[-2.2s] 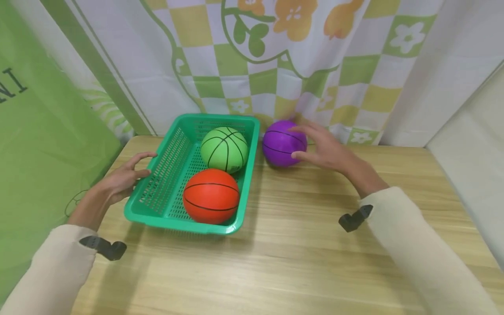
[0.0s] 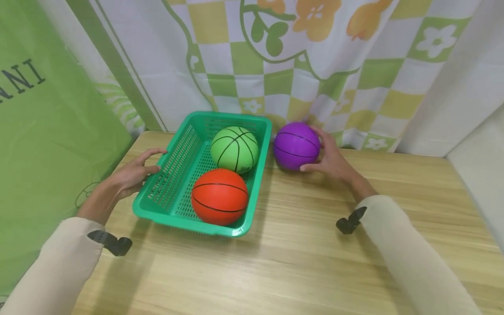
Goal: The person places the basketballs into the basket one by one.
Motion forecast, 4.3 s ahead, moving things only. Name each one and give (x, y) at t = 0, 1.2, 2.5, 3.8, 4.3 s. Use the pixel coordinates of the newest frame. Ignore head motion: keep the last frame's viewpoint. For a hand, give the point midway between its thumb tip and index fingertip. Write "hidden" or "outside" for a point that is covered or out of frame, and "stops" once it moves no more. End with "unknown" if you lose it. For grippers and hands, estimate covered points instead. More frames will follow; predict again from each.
purple basketball: (297, 146) (294, 146) (276, 137) (203, 140) (185, 142)
right hand: (308, 148) (300, 144) (287, 133) (225, 134) (204, 136)

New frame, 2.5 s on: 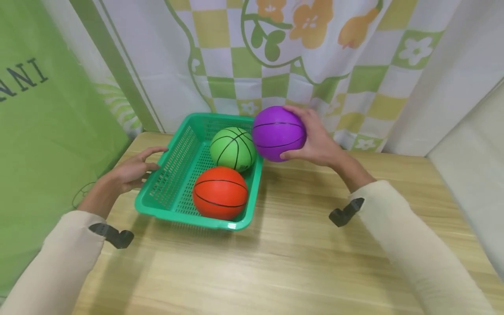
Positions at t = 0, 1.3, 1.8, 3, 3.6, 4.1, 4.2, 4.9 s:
purple basketball: (279, 134) (220, 137) (201, 139) (188, 150) (184, 160) (185, 162) (185, 162) (188, 169)
right hand: (285, 133) (227, 133) (207, 135) (190, 153) (185, 162) (182, 160) (183, 161) (182, 169)

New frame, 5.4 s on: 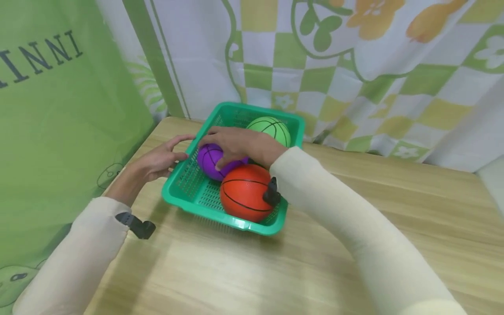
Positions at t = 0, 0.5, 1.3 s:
left hand: (195, 146) (196, 146) (220, 141)
right hand: (211, 159) (237, 152) (285, 153)

